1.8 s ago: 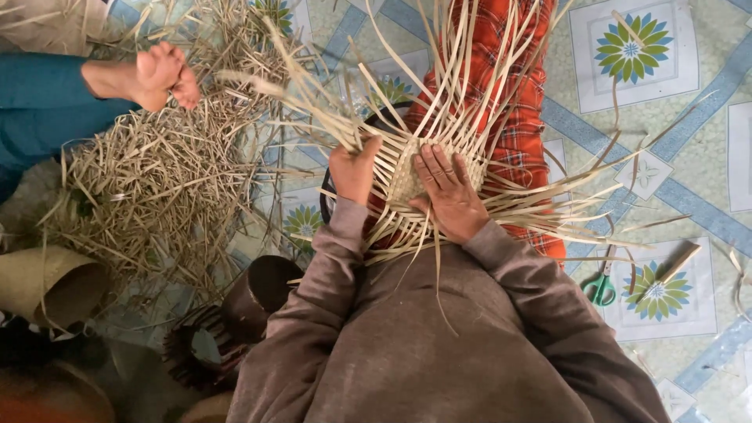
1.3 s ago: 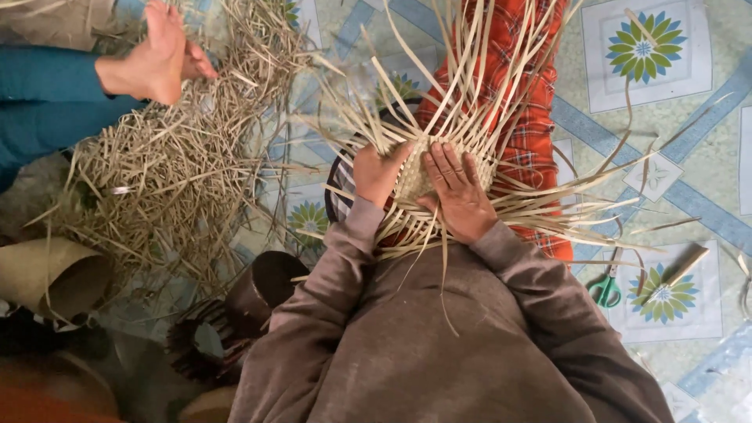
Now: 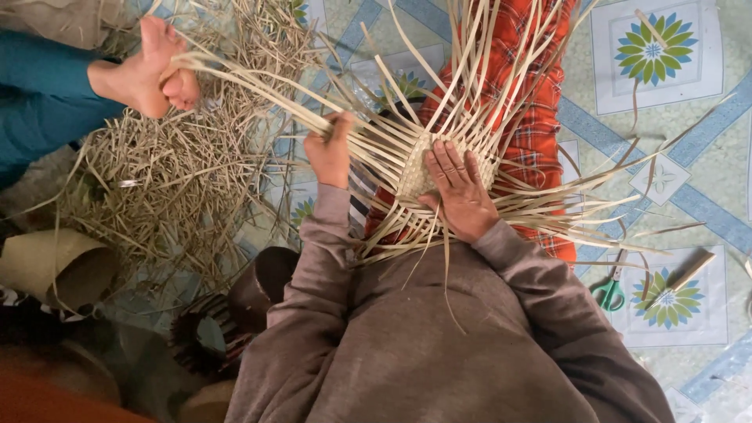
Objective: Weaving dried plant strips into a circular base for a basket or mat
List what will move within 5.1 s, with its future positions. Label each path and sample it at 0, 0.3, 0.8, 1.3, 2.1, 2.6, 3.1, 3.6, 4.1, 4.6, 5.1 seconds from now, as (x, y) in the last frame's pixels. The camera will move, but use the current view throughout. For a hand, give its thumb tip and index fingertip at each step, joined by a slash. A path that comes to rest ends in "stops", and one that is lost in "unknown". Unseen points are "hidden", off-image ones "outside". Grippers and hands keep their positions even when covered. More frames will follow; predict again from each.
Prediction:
left hand: (349, 116)/(346, 117) (391, 128)/(381, 169) (404, 152)/(384, 175) (345, 123)/(343, 125) (370, 139)/(367, 142) (399, 161)/(388, 175) (357, 136)/(357, 139) (397, 168)/(384, 181) (359, 139)/(356, 152) (392, 175)/(388, 172) (347, 148)/(365, 157)

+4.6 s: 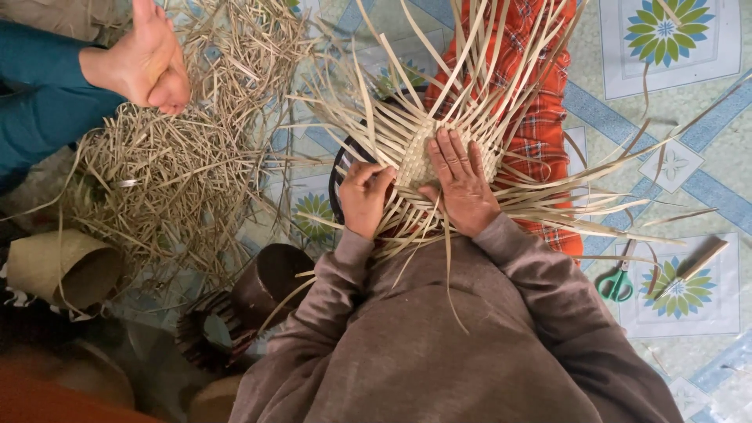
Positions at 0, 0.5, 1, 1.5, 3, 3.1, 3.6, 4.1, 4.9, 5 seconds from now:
left hand: (391, 169)/(386, 166) (344, 142)/(363, 151) (401, 155)/(383, 166) (411, 150)/(390, 164) (419, 131)/(392, 152) (417, 128)/(391, 148) (405, 130)/(394, 127) (408, 125)/(399, 124) (430, 117)/(429, 101) (430, 119)/(429, 101)

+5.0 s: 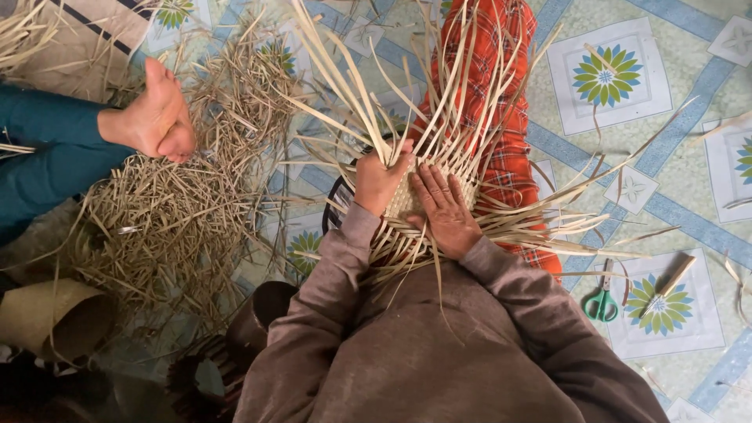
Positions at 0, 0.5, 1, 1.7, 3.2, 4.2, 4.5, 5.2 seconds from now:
left hand: (411, 157)/(409, 143) (401, 149)/(407, 138) (420, 171)/(426, 166) (412, 153)/(416, 156) (419, 214)/(438, 201) (398, 158)/(409, 158) (420, 169)/(430, 167) (444, 159)/(443, 148)
right hand: (405, 218)/(413, 174) (404, 220)/(413, 174) (420, 218)/(415, 205) (486, 185)/(495, 184) (492, 190)/(497, 189) (490, 160)/(493, 154) (454, 129)/(472, 133) (451, 149)/(450, 139)

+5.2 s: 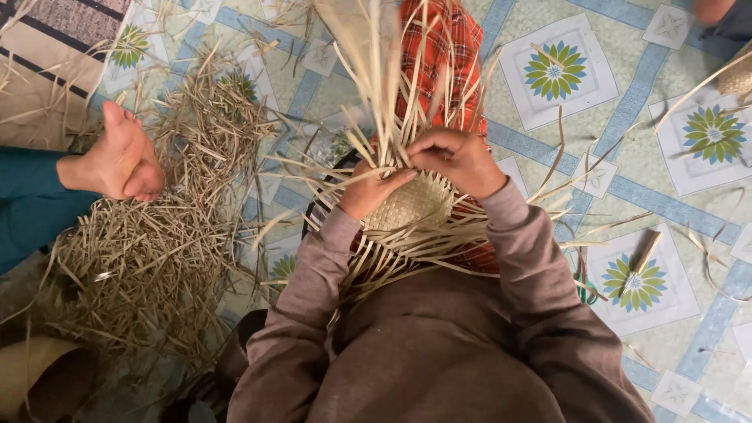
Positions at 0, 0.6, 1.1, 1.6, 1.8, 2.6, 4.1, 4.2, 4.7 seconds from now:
left hand: (409, 170)/(407, 159) (409, 168)/(414, 169) (407, 165)/(411, 164) (403, 163)/(399, 166) (405, 166)/(402, 169) (400, 171)/(407, 173) (413, 186)/(416, 181) (414, 187)/(417, 183) (418, 177)/(413, 177)
right hand: (413, 160)/(410, 150) (429, 127)/(432, 132) (427, 135)/(426, 136) (420, 155)/(419, 158) (415, 149)/(412, 148) (415, 157)/(413, 161) (447, 137)/(449, 135) (437, 138)/(444, 135) (431, 161)/(437, 163)

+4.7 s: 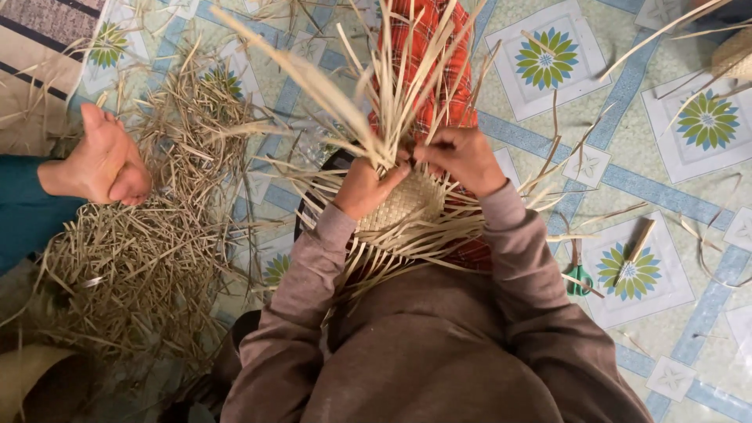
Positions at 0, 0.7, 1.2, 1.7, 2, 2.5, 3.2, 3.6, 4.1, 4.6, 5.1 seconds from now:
woven straw basket base with loose strips: (398, 202) (399, 206) (398, 209) (398, 208) (396, 210) (399, 209) (395, 202) (384, 188) (390, 186) (390, 202) (397, 205)
left hand: (408, 169)/(402, 168) (409, 180)/(418, 174) (418, 172)/(414, 166) (416, 179)/(417, 174) (429, 174)/(420, 158) (431, 180)/(420, 182) (420, 156)/(409, 143) (403, 141)/(385, 148) (397, 144)/(399, 141) (411, 182)/(407, 156) (419, 192)/(411, 162)
right hand: (420, 151)/(427, 153) (415, 132)/(428, 142) (444, 139)/(452, 152) (431, 144)/(443, 151) (421, 154)/(429, 157) (458, 140)/(450, 136) (411, 184)/(420, 167) (414, 247)/(392, 181) (440, 196)/(422, 185) (427, 168)/(410, 161) (401, 164)/(393, 121)

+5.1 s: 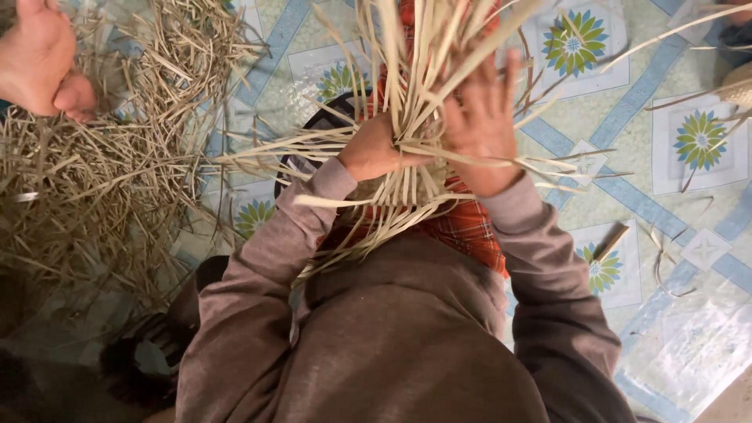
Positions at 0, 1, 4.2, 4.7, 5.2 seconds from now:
woven straw basket base with loose strips: (402, 168) (396, 168) (356, 108) (388, 125) (407, 146)
left hand: (430, 158)/(424, 124) (429, 158)/(422, 137) (316, 74)/(332, 85) (359, 119)/(364, 112) (383, 142)/(384, 133)
right hand: (421, 125)/(426, 73) (417, 131)/(435, 121) outside (374, 222)/(364, 193) (443, 179)/(456, 161)

